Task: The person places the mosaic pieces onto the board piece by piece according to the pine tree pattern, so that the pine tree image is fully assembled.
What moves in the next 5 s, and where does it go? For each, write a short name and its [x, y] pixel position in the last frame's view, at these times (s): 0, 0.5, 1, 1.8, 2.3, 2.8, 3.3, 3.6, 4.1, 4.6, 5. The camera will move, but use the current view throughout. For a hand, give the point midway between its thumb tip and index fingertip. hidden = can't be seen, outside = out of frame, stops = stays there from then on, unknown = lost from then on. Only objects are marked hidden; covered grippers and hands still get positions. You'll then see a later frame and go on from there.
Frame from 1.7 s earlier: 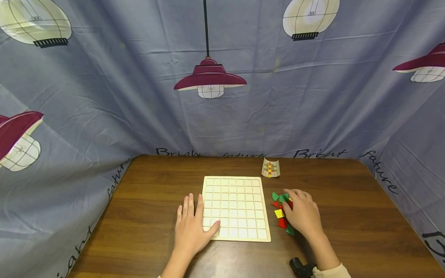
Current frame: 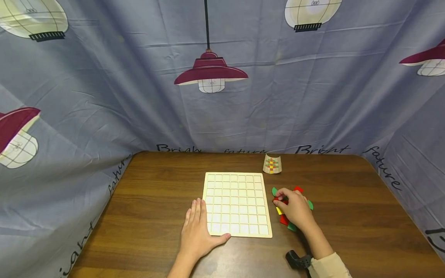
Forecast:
red triangle mosaic piece: [276, 198] [275, 185] [253, 171] [235, 174] stops
right hand: [280, 201] [274, 187] [255, 172] [237, 175] [237, 177] [237, 179] [239, 181] [243, 177] [272, 178] [292, 189] [292, 193]

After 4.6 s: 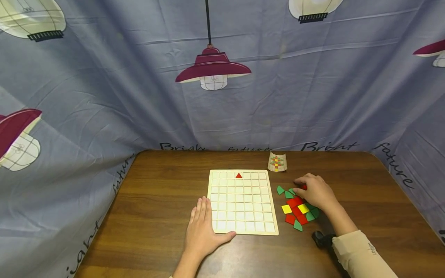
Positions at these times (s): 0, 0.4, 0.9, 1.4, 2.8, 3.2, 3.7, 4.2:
green quarter-circle mosaic piece: [292, 191] [293, 191] [292, 190] [282, 183] [233, 179] [231, 181] stops
right hand: [298, 188] [298, 192] [296, 192] [286, 185] [236, 180] [235, 182] stops

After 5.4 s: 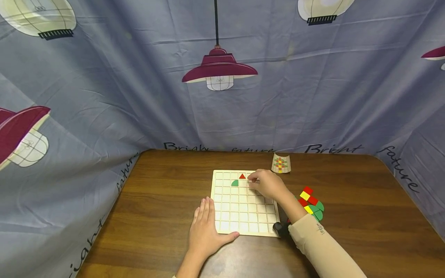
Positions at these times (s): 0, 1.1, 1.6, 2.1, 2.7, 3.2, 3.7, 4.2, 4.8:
red square mosaic piece: [308, 191] [308, 188] [308, 189] [306, 186] [276, 180] [253, 178] [243, 180] stops
right hand: [252, 184] [311, 189] [311, 190] [309, 186] [279, 180] [255, 179] [244, 180] stops

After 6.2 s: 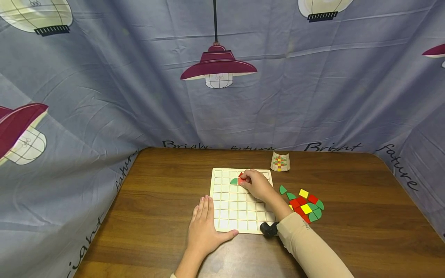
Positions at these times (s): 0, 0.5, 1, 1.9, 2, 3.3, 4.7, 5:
green quarter-circle mosaic piece: [282, 190] [282, 190] [282, 190] [282, 190] [283, 190] [284, 190] [255, 180] [250, 180]
right hand: [244, 182] [245, 184] [249, 185] [285, 189] [285, 189] [288, 194] [258, 182] [253, 182]

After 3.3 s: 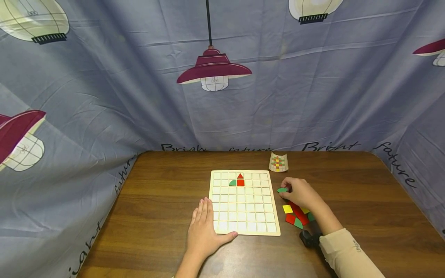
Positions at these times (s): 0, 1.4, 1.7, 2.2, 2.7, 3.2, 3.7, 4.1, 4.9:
green quarter-circle mosaic piece: [282, 190] [253, 181] [249, 181] stops
right hand: [286, 194] [256, 183] [251, 183] [251, 185] [251, 187] [253, 188] [261, 191] [282, 193] [320, 203]

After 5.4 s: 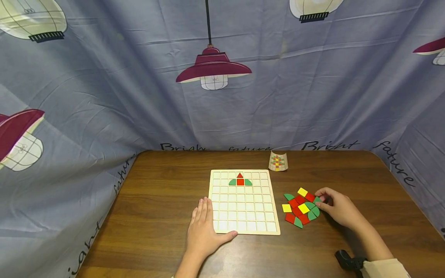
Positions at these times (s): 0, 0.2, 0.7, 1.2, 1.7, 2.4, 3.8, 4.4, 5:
green quarter-circle mosaic piece: [318, 199] [318, 198] [307, 192] [278, 187] [243, 186] [226, 186] stops
right hand: [320, 201] [321, 199] [311, 192] [279, 191] [244, 189] [227, 190] stops

